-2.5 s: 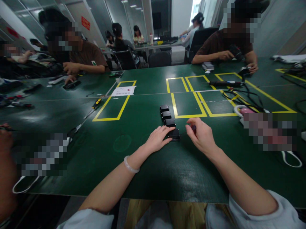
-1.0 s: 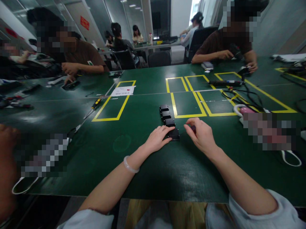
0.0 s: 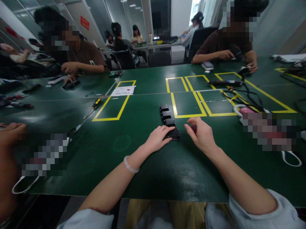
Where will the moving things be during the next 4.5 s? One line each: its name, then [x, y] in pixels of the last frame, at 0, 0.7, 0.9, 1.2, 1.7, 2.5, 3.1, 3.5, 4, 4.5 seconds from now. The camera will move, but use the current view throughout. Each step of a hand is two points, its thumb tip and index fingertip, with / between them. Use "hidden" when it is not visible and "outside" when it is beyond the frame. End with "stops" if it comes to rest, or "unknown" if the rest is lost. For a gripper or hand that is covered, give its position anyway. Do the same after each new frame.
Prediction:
small screwdriver with dark red handle: [194, 128] [195, 128] [194, 128] [194, 128] [194, 128] [194, 128] [194, 128] [194, 128] [190, 125] [185, 123]
right hand: [186, 127]/[187, 123] [189, 126]/[187, 122] [186, 127]/[187, 124] [188, 126]/[187, 122] [187, 126]/[187, 123] [188, 126]/[187, 122] [187, 126]/[187, 124] [189, 125]/[187, 121] [184, 124]/[183, 123] [178, 124]/[182, 124]

